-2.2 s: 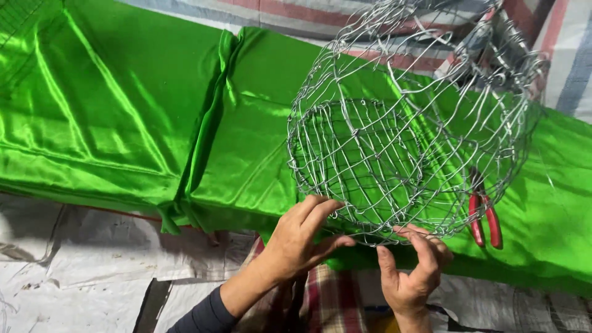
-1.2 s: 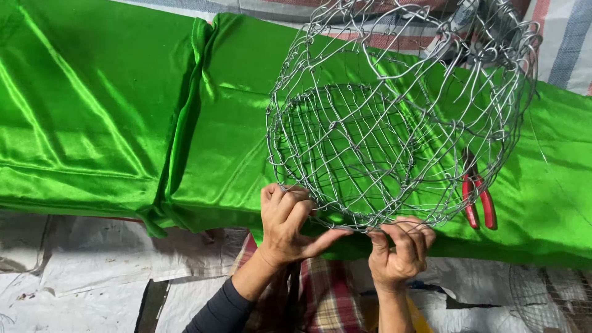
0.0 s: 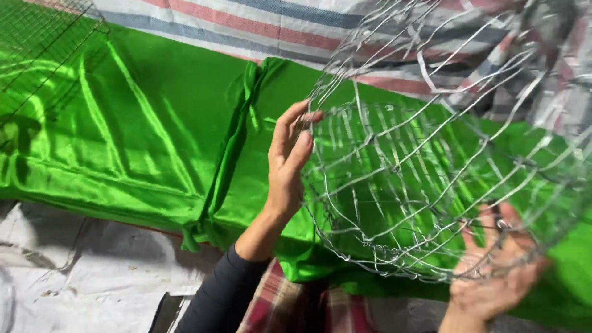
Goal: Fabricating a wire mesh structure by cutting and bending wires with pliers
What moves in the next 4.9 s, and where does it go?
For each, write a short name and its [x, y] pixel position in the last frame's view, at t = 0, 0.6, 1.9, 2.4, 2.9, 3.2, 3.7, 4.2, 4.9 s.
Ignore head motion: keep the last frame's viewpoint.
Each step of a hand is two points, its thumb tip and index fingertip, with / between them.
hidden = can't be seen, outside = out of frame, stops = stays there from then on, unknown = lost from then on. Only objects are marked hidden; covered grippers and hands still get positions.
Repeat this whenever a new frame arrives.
woven silver wire basket: [444, 139] [424, 167] [409, 164] [401, 167] [399, 168] [401, 169] [411, 170] [446, 167] [415, 164]
left hand: [309, 139]/[306, 105] [316, 116]/[322, 101] [369, 267]/[351, 255] [370, 270]/[351, 256] [368, 272]/[350, 261] [366, 272]/[350, 260] [286, 198]/[281, 165] [292, 146]/[298, 120] [333, 245]/[315, 223]
right hand: [536, 263]/[512, 237] [446, 286]/[455, 268] [386, 272]/[398, 275] [417, 286]/[437, 275] [400, 279]/[422, 274] [402, 273]/[427, 277] [517, 260]/[500, 222] [532, 281]/[517, 227] [403, 294]/[428, 279]

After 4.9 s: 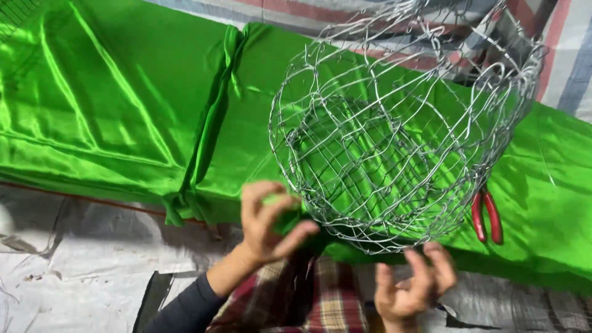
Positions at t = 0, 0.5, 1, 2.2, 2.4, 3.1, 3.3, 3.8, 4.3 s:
woven silver wire basket: [398, 130] [387, 123] [398, 125] [387, 131] [388, 132] [390, 136] [409, 127] [417, 127] [415, 123]
left hand: [316, 217]/[297, 195] [340, 240]/[329, 217] [351, 234]/[332, 219] [357, 244]/[339, 213] [355, 241]/[337, 216] [286, 123]/[280, 105] [292, 111]/[287, 85] [306, 73]/[319, 62] [323, 211]/[322, 185]
right hand: [387, 262]/[413, 246] [352, 249]/[365, 241] [365, 238]/[375, 243] [379, 246]/[401, 237] [381, 243]/[406, 237] [490, 184]/[472, 155] [510, 192]/[490, 158] [440, 218]/[471, 204] [353, 243]/[380, 229]

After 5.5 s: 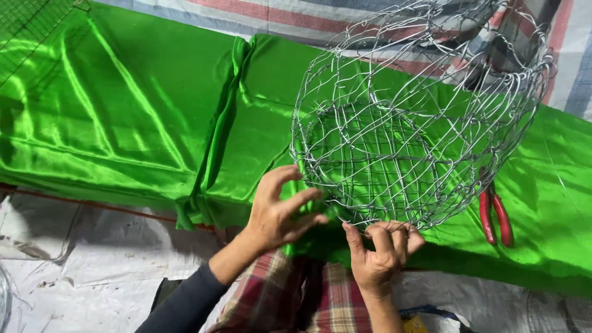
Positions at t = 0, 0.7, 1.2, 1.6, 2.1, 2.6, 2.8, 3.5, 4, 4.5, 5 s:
woven silver wire basket: [416, 116] [413, 128] [384, 137] [413, 132] [405, 143] [402, 138] [402, 136] [415, 142] [444, 146] [425, 143] [424, 144]
left hand: [326, 217]/[318, 191] outside unknown
right hand: [344, 224]/[364, 238] [350, 236]/[365, 232] [355, 222]/[370, 220] [353, 249]/[372, 233] [391, 250]/[421, 237] [380, 242]/[396, 238] [383, 239]/[398, 237] [511, 225]/[502, 205] [510, 242]/[503, 206] [450, 256]/[481, 239] [378, 258]/[422, 246]

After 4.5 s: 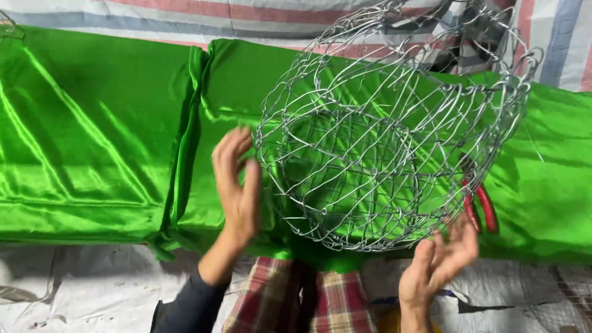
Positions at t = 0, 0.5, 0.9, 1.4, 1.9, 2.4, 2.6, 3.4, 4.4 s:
woven silver wire basket: [388, 130] [389, 130] [386, 131] [395, 132] [396, 129] [386, 128] [387, 129] [380, 131] [388, 142]
left hand: [258, 165]/[249, 135] [305, 234]/[312, 210] [308, 232]/[300, 215] [301, 237]/[299, 212] [257, 141]/[274, 143] [315, 241]/[295, 199] [313, 238]/[297, 194] [325, 240]/[303, 211] [262, 131]/[264, 110]
right hand: [428, 244]/[459, 224] [356, 254]/[398, 238] [346, 258]/[399, 236] [360, 261]/[409, 249] [345, 248]/[362, 242] [415, 241]/[440, 224] [359, 263]/[394, 245] [350, 256]/[371, 256] [490, 226]/[482, 193]

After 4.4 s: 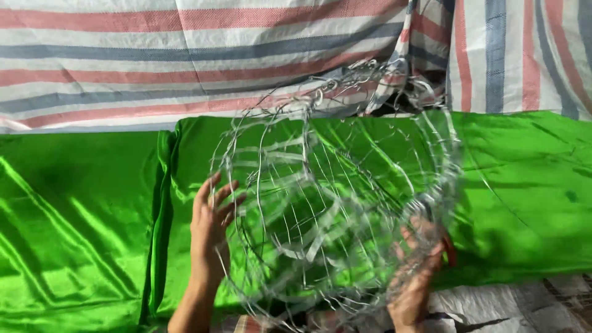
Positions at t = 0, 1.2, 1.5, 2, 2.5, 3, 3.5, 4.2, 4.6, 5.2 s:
woven silver wire basket: [335, 190] [305, 175] [304, 172] [313, 163] [298, 158] [298, 158] [300, 162] [304, 161] [299, 161] [299, 161]
red-handled cutting pliers: [444, 242] [444, 242] [444, 242] [427, 209] [467, 234] [390, 270] [339, 307] [339, 290] [333, 294] [339, 295]
left hand: [212, 205]/[219, 175] [270, 275]/[240, 262] [269, 272]/[216, 247] [261, 246]/[239, 229] [228, 229]/[196, 202] [307, 263]/[303, 248] [303, 258]/[306, 244] [299, 259]/[294, 240] [292, 256]/[297, 240] [291, 256]/[295, 238]
right hand: [431, 258]/[428, 222] [365, 271]/[366, 260] [426, 213]/[442, 206] [423, 219]/[434, 219] [476, 258]/[478, 248] [413, 314]/[402, 289] outside/[344, 307] [345, 304]/[340, 298] [338, 310]/[339, 296] [351, 320]/[341, 297]

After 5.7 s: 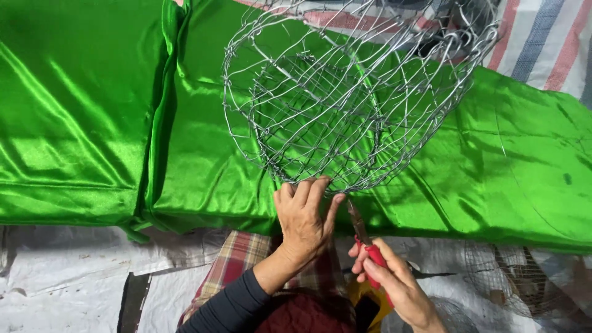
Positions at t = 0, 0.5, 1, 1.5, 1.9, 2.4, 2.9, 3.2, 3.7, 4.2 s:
red-handled cutting pliers: [365, 242] [355, 232] [355, 238] [350, 238] [347, 238] [349, 236] [352, 236] [361, 231] [355, 243] [362, 244]
left hand: [340, 194]/[328, 176] [337, 194]/[330, 178] [338, 194]/[331, 178] [338, 193]/[331, 178] [338, 192]/[331, 176] [337, 190]/[331, 175] [337, 189]/[330, 175] [337, 193]/[332, 179] [342, 196]/[333, 184] [350, 202]/[341, 189]
right hand: [368, 261]/[353, 257] [359, 252]/[348, 245] [356, 251]/[349, 238] [345, 257]/[342, 233] [347, 258]/[352, 218] [349, 252]/[341, 237] [345, 255]/[337, 244] [355, 252]/[354, 246] [359, 255]/[345, 239] [362, 266]/[369, 243]

